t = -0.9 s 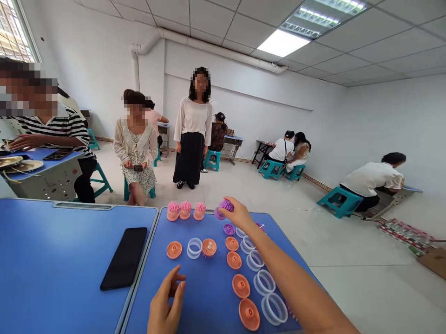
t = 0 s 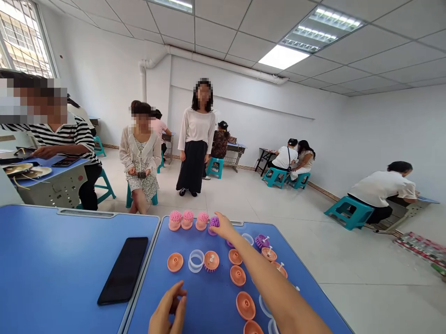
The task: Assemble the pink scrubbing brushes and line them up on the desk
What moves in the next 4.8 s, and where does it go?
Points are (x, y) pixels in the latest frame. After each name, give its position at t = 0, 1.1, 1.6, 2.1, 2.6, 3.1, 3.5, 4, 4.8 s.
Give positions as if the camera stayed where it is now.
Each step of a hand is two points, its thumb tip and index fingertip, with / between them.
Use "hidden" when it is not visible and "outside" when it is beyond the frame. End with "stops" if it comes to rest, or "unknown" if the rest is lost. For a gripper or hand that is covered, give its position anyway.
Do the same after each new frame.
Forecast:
pink bristle brush head: (211, 261) (219, 271) (227, 296) (221, 324) (226, 331) (222, 331) (225, 333) (222, 331) (225, 295)
clear plastic brush body: (196, 261) (201, 271) (193, 304) (201, 324) (205, 333) outside outside outside (210, 293)
orange round cap: (175, 262) (175, 262) (175, 262) (175, 262) (175, 262) (175, 262) (175, 262) (175, 262) (187, 275)
right hand: (211, 221)/(212, 215) (215, 286)/(212, 255) (217, 319)/(217, 277) outside/(211, 309) outside/(214, 316) (220, 326)/(212, 330) (226, 326)/(211, 317) outside/(211, 317) (220, 303)/(217, 283)

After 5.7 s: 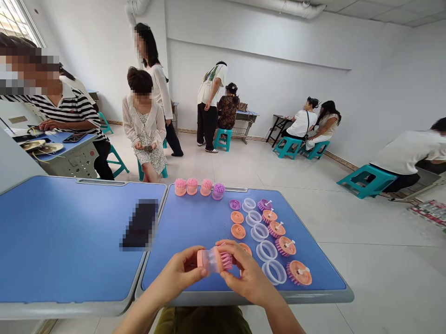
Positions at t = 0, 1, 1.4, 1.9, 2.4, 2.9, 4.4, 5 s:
pink bristle brush head: (224, 261) (223, 267) (221, 270) (219, 269) (190, 209) (180, 196) stops
clear plastic brush body: (212, 261) (212, 268) (209, 271) (207, 270) (184, 215) (180, 202) (182, 198) (182, 198)
orange round cap: (202, 263) (203, 270) (200, 273) (199, 273) (180, 219) hidden (183, 202) (183, 202)
pink bristle brush head: (299, 273) (299, 273) (299, 273) (299, 273) (299, 273) (299, 273) (297, 270) (295, 296)
clear plastic brush body: (274, 272) (274, 272) (274, 272) (274, 272) (274, 272) (274, 272) (274, 267) (256, 283)
left hand: (209, 269)/(211, 259) (201, 280)/(209, 254) (198, 284)/(208, 257) (199, 279)/(206, 256) (188, 223)/(186, 215) (184, 202)/(179, 201) (272, 273)/(271, 262) (256, 295)/(260, 280)
right hand: (225, 273)/(215, 252) (218, 265)/(212, 255) (215, 282)/(212, 260) (211, 278)/(209, 259) (235, 271)/(229, 247) (285, 279)/(274, 265) (290, 275)/(295, 259) (291, 315)/(283, 270)

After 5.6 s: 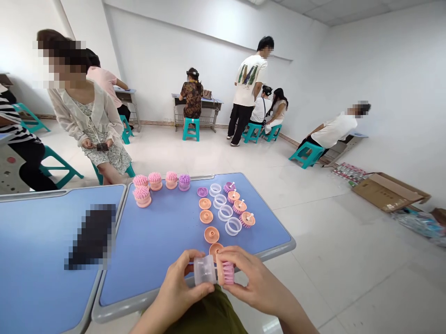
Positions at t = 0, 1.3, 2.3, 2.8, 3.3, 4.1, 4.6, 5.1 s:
pink bristle brush head: (225, 271) (220, 272) (222, 278) (252, 252) (236, 267) (236, 268) (233, 271) (227, 274)
clear plastic brush body: (205, 270) (205, 277) (208, 286) (238, 249) (223, 267) (221, 270) (218, 274) (213, 275)
orange round cap: (216, 250) (216, 250) (216, 250) (217, 254) (214, 260) (208, 277) (205, 280) (201, 280)
left hand: (209, 284)/(205, 263) (209, 285)/(213, 262) (210, 294)/(217, 270) (216, 260)/(214, 250) (206, 272)/(222, 257) (211, 289)/(218, 254) (209, 291)/(213, 254) (205, 292)/(208, 257)
right hand: (227, 283)/(214, 264) (217, 265)/(217, 276) (218, 294)/(211, 272) (249, 254)/(247, 243) (239, 276)/(227, 257) (236, 280)/(227, 256) (231, 283)/(226, 257) (226, 288)/(217, 265)

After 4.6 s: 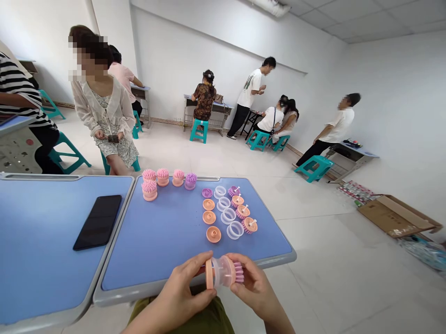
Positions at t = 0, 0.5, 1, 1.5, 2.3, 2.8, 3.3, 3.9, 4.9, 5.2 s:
pink bristle brush head: (234, 272) (229, 274) (225, 280) (234, 270) (229, 274) (233, 275) (224, 271) (223, 274) (216, 265) (222, 270)
clear plastic brush body: (221, 272) (215, 273) (205, 276) (216, 269) (208, 270) (210, 272) (205, 271) (205, 273) (201, 266) (208, 271)
orange round cap: (210, 275) (204, 275) (195, 274) (199, 269) (196, 269) (197, 270) (195, 272) (194, 273) (193, 266) (198, 271)
left hand: (208, 289)/(216, 253) (204, 290)/(210, 255) (197, 292)/(202, 259) (199, 282)/(202, 254) (196, 284)/(200, 253) (197, 286)/(201, 254) (196, 288)/(199, 254) (192, 291)/(200, 255) (195, 278)/(198, 250) (191, 282)/(203, 265)
right hand: (231, 284)/(227, 258) (225, 288)/(219, 264) (212, 295)/(207, 266) (224, 280)/(222, 255) (218, 287)/(213, 260) (218, 287)/(213, 262) (211, 284)/(208, 258) (210, 291)/(208, 259) (210, 279)/(206, 249) (216, 255)/(205, 268)

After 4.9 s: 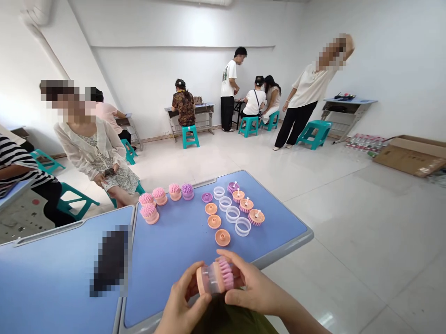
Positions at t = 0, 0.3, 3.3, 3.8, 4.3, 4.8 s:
pink bristle brush head: (223, 275) (232, 278) (168, 211) stops
clear plastic brush body: (210, 279) (220, 282) (171, 218) (170, 213) stops
orange round cap: (201, 282) (210, 285) hidden (172, 217) stops
pink bristle brush head: (256, 217) (256, 217) (256, 217) (256, 217) (256, 217) (262, 229)
clear plastic brush body: (242, 226) (242, 226) (242, 226) (242, 226) (243, 227) (248, 239)
left hand: (210, 293)/(208, 262) (210, 296)/(216, 276) (176, 216)/(168, 214) (201, 238)/(197, 234) (244, 234)/(238, 222) (243, 247)/(245, 232)
right hand: (223, 290)/(215, 259) (225, 263)/(219, 278) (235, 290)/(226, 284) (253, 239)/(254, 237) (256, 225)/(263, 209) (259, 234)/(263, 216)

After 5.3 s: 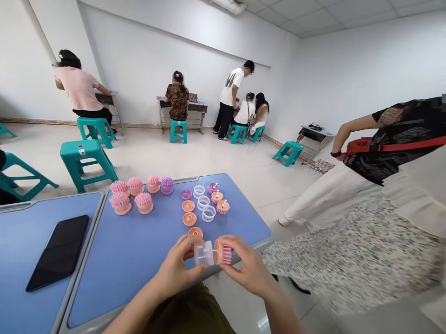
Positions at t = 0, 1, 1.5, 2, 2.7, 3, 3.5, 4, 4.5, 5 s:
pink bristle brush head: (223, 253) (217, 268) (215, 263) (214, 264) (215, 266) (217, 268) (226, 239) (214, 247) (217, 253) (213, 259)
clear plastic brush body: (203, 254) (202, 269) (200, 266) (200, 266) (201, 269) (205, 270) (215, 237) (202, 249) (205, 254) (198, 258)
orange round cap: (195, 233) (195, 233) (195, 233) (195, 233) (195, 233) (195, 233) (195, 236) (195, 244) (195, 256) (190, 258)
left hand: (204, 265)/(206, 247) (203, 257)/(206, 271) (203, 274)/(204, 259) (201, 275)/(204, 258) (201, 276)/(208, 259) (204, 275)/(213, 264) (199, 240)/(194, 233) (189, 260)/(202, 238) (203, 264)/(201, 244) (196, 268)/(196, 245)
right hand: (225, 261)/(217, 244) (219, 280)/(207, 255) (213, 282)/(210, 242) (211, 274)/(208, 251) (211, 270)/(208, 258) (212, 261)/(209, 262) (223, 239)/(223, 231) (213, 253)/(206, 235) (213, 260)/(211, 243) (208, 270)/(205, 249)

